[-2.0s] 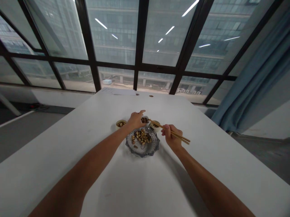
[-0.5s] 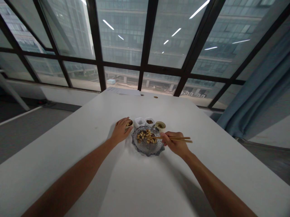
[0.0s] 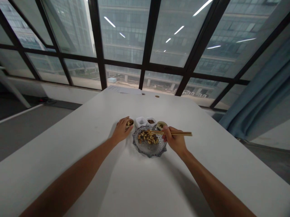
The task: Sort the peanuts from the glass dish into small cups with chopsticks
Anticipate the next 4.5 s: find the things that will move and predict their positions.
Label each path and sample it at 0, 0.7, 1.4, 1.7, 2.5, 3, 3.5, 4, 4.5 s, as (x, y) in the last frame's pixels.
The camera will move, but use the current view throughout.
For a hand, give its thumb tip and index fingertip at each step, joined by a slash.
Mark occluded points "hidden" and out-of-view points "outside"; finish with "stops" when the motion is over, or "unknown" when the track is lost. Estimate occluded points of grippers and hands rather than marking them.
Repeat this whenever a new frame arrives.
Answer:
pair of wooden chopsticks: (169, 133) (170, 133) (168, 130) (171, 129) (180, 130) (162, 132) (177, 139) (175, 136) (181, 136)
left hand: (132, 126)/(132, 121) (132, 126)/(132, 121) (132, 126)/(132, 121) (132, 126)/(132, 121) (141, 124)/(139, 114) (141, 126)/(142, 113) (142, 124)/(140, 115) (132, 127)/(129, 118) (130, 129)/(125, 118)
right hand: (164, 126)/(162, 134) (164, 125)/(163, 134) (161, 124)/(160, 131) (167, 121)/(166, 129) (178, 121)/(172, 128) (154, 128)/(152, 130) (169, 132)/(169, 141) (169, 128)/(166, 136) (182, 130)/(174, 136)

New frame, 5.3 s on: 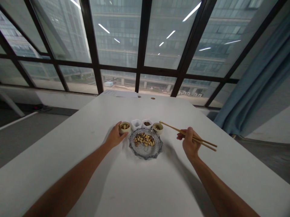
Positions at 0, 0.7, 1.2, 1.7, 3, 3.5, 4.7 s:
pair of wooden chopsticks: (188, 136) (175, 141) (174, 139) (174, 139) (175, 144) (180, 135) (166, 142)
left hand: (127, 132)/(122, 122) (126, 132)/(122, 122) (127, 132)/(122, 122) (127, 132)/(122, 122) (127, 133)/(123, 122) (147, 126)/(143, 114) (142, 126)/(141, 119)
right hand: (190, 127)/(181, 131) (166, 135)/(166, 145) (168, 132)/(166, 141) (166, 131)/(166, 140) (170, 136)/(164, 142) (180, 126)/(172, 130) (159, 139)/(163, 145)

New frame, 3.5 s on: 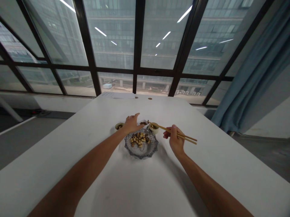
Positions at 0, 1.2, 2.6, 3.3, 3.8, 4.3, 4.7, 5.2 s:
pair of wooden chopsticks: (175, 133) (161, 141) (168, 137) (165, 137) (169, 134) (175, 131) (164, 126) (162, 135)
left hand: (143, 126)/(139, 114) (139, 126)/(138, 119) (124, 132)/(119, 123) (124, 136)/(121, 124) (125, 130)/(120, 120) (135, 128)/(136, 117) (135, 128)/(134, 118) (126, 131)/(125, 124)
right hand: (174, 125)/(167, 129) (153, 139)/(158, 144) (159, 130)/(161, 139) (166, 127)/(161, 136) (173, 126)/(165, 132) (176, 123)/(169, 129) (158, 121)/(156, 126) (153, 131)/(154, 139)

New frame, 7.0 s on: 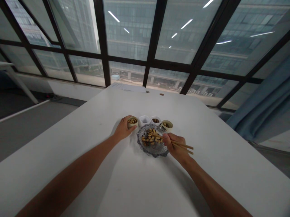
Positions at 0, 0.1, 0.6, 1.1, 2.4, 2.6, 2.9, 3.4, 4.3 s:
pair of wooden chopsticks: (173, 142) (173, 143) (171, 144) (180, 132) (186, 137) (186, 136) (188, 136) (166, 129) (167, 138)
left hand: (135, 126)/(132, 117) (135, 126)/(132, 117) (135, 126)/(132, 116) (135, 127)/(131, 116) (144, 121)/(142, 111) (147, 122)/(147, 111) (146, 122)/(149, 111) (146, 123)/(147, 112) (132, 123)/(130, 116)
right hand: (164, 134)/(164, 143) (163, 135)/(164, 144) (161, 137)/(163, 145) (183, 123)/(176, 132) (192, 129)/(180, 133) (193, 129)/(180, 133) (193, 129)/(180, 133) (159, 124)/(157, 128) (158, 131)/(159, 140)

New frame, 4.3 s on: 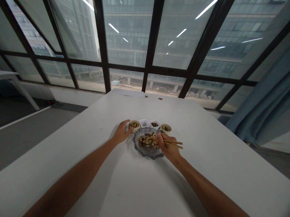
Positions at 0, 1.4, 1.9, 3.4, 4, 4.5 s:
pair of wooden chopsticks: (166, 142) (167, 137) (165, 141) (176, 137) (174, 136) (177, 136)
right hand: (156, 134)/(158, 143) (159, 131)/(159, 139) (154, 134)/(157, 144) (166, 130)/(165, 140) (167, 130)/(166, 139) (169, 129)/(168, 139)

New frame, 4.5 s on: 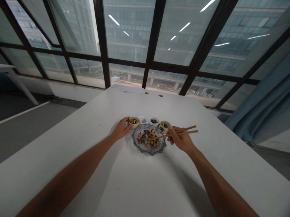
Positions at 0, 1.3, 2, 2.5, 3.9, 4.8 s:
pair of wooden chopsticks: (176, 133) (191, 127) (179, 131) (182, 128) (157, 120) (172, 136)
right hand: (168, 126)/(167, 135) (185, 118)/(180, 127) (173, 123)/(170, 132) (182, 118)/(175, 128) (154, 112)/(152, 120) (163, 130)/(166, 138)

